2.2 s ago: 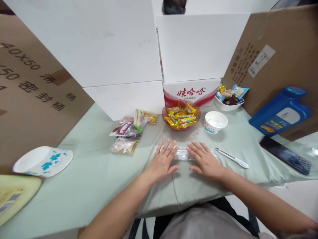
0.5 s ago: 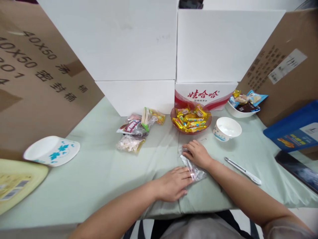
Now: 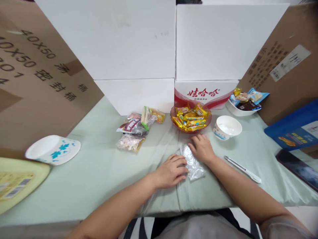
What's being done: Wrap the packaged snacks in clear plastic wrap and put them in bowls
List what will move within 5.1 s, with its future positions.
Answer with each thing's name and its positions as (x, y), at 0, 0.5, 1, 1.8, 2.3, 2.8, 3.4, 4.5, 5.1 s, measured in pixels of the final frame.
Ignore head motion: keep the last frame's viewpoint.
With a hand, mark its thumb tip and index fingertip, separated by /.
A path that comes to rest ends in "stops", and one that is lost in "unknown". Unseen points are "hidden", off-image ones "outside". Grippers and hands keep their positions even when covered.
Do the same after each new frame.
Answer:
clear plastic wrap sheet: (192, 164) (193, 164) (190, 158) (187, 159) (205, 136) hidden hidden hidden hidden
green-ended snack pack: (146, 117) (146, 117) (146, 117) (146, 117) (146, 117) (146, 117) (145, 122) (188, 173) (190, 172)
clear plastic wrap sheet: (148, 118) (148, 118) (148, 118) (148, 118) (148, 118) (148, 118) (145, 122) (188, 170) (191, 170)
left hand: (185, 178)/(188, 172) (183, 179)/(189, 176) (178, 173)/(188, 159) (183, 173)/(189, 165) (180, 169)/(185, 168) (181, 173)/(185, 168) (181, 172)/(184, 169) (180, 166)/(180, 156) (186, 176)/(188, 158)
right hand: (190, 144)/(191, 140) (197, 185)/(192, 183) (193, 152)/(189, 153) (190, 153)/(187, 151) (207, 135)/(203, 134) (219, 123)/(221, 122) (150, 121)/(141, 117) (184, 169)/(184, 154) (184, 169)/(182, 162)

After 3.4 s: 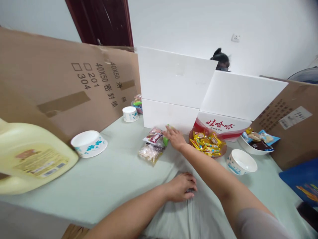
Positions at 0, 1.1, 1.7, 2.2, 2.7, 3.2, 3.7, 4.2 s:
green-ended snack pack: (166, 137) (203, 198) (207, 197) (211, 198) (208, 198) (206, 194) stops
clear plastic wrap sheet: (166, 137) (202, 196) (206, 197) (209, 198) (206, 197) (197, 186) (208, 186) (205, 186)
white utility knife: (262, 213) (262, 213) (262, 213) (252, 202) (221, 201) (271, 206) stops
left hand: (194, 198)/(197, 194) (194, 190)/(195, 178) (201, 202)/(204, 182) (204, 202)/(208, 198) (201, 200)/(205, 182) (182, 164)/(181, 162) (184, 165)/(185, 162) (191, 186)/(193, 180)
right hand: (171, 138)/(164, 133) (198, 194)/(200, 177) (199, 193)/(198, 185) (246, 199)/(243, 191) (221, 203)/(213, 197) (229, 208)/(227, 187) (237, 183)/(233, 179) (216, 197)/(213, 187)

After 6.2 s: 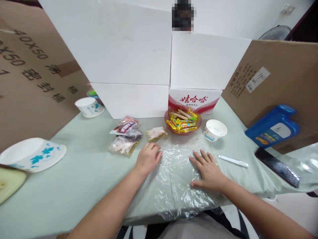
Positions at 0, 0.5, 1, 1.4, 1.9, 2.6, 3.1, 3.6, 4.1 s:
clear plastic wrap sheet: (180, 181) (182, 174) (191, 170) (191, 165) (184, 164) (190, 166) (185, 165) (189, 165) (189, 163)
left hand: (162, 153)/(162, 150) (169, 166)/(168, 149) (173, 218)/(183, 196) (174, 170)/(170, 171) (167, 156)/(162, 145) (174, 171)/(177, 160) (174, 177)/(175, 156) (165, 184)/(165, 180) (163, 162)/(163, 163)
right hand: (190, 182)/(189, 158) (194, 165)/(196, 149) (222, 202)/(211, 184) (224, 178)/(220, 176) (209, 159)/(208, 154) (212, 158)/(210, 152) (192, 179)/(193, 156) (216, 185)/(209, 179) (218, 169)/(214, 168)

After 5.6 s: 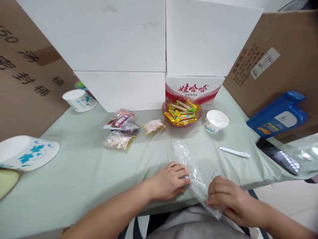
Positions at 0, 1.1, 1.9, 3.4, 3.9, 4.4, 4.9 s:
clear plastic wrap sheet: (195, 177) (188, 162) (182, 157) (184, 153) (179, 151) (212, 115) hidden
left hand: (185, 192)/(192, 184) (181, 180)/(183, 173) (176, 166)/(179, 162) (178, 172)/(182, 162) (174, 166)/(180, 157) (173, 167)/(178, 158) (173, 166)/(177, 160)
right hand: (217, 203)/(206, 203) (185, 150)/(183, 144) (185, 172)/(181, 166) (188, 148)/(184, 147) (181, 155)/(177, 150) (214, 118)/(210, 115) (199, 113)/(198, 113)

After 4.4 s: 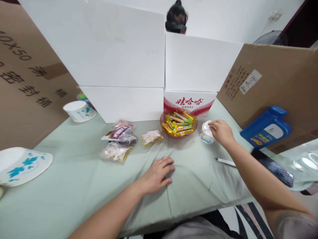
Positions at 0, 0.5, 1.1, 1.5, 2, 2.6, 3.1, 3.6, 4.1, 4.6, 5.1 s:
yellow snack packet: (152, 138) (152, 138) (157, 149) (177, 157) (174, 157) (177, 158) (174, 162) (184, 162) (182, 157) (189, 165) (181, 167)
clear plastic wrap sheet: (151, 137) (151, 137) (157, 148) (177, 156) (174, 156) (176, 156) (175, 160) (184, 161) (183, 157) (187, 166) (177, 165)
white utility knife: (229, 163) (229, 163) (229, 163) (231, 163) (189, 161) (221, 167) (224, 167) stops
left hand: (170, 180)/(175, 170) (170, 179)/(174, 172) (160, 160)/(162, 160) (167, 170)/(173, 161) (166, 167)/(170, 157) (167, 168)/(170, 161) (167, 165)/(167, 163) (170, 169)/(169, 161) (156, 154)/(155, 157) (169, 171)/(169, 162) (174, 176)/(175, 175)
right hand: (209, 129)/(206, 127) (195, 124)/(194, 124) (161, 156)/(156, 148) (214, 164)/(211, 158) (183, 160)/(178, 155) (198, 158)/(198, 152) (183, 156)/(180, 155) (200, 161)/(198, 160) (209, 154)/(208, 154) (205, 162)/(202, 150) (184, 171)/(186, 167)

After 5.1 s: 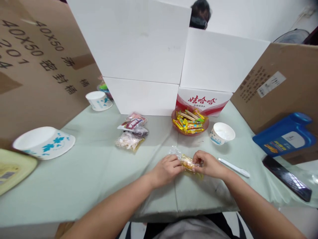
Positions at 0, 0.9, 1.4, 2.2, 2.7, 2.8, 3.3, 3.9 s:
yellow snack packet: (188, 164) (185, 166) (197, 190) (230, 132) (190, 120) stops
clear plastic wrap sheet: (185, 161) (190, 153) (183, 176) (196, 169) (187, 175) (186, 177) (194, 174) (197, 176)
left hand: (182, 171)/(183, 171) (179, 165)/(185, 158) (174, 164)/(174, 157) (173, 169)/(174, 152) (175, 177)/(179, 154) (174, 181)/(178, 155) (174, 169)/(176, 152) (174, 197)/(175, 198)
right hand: (193, 167)/(195, 164) (186, 172)/(187, 163) (206, 201)/(200, 193) (227, 132)/(223, 128) (181, 172)/(181, 153) (184, 172)/(186, 149) (206, 158)/(207, 148) (232, 198)/(229, 199)

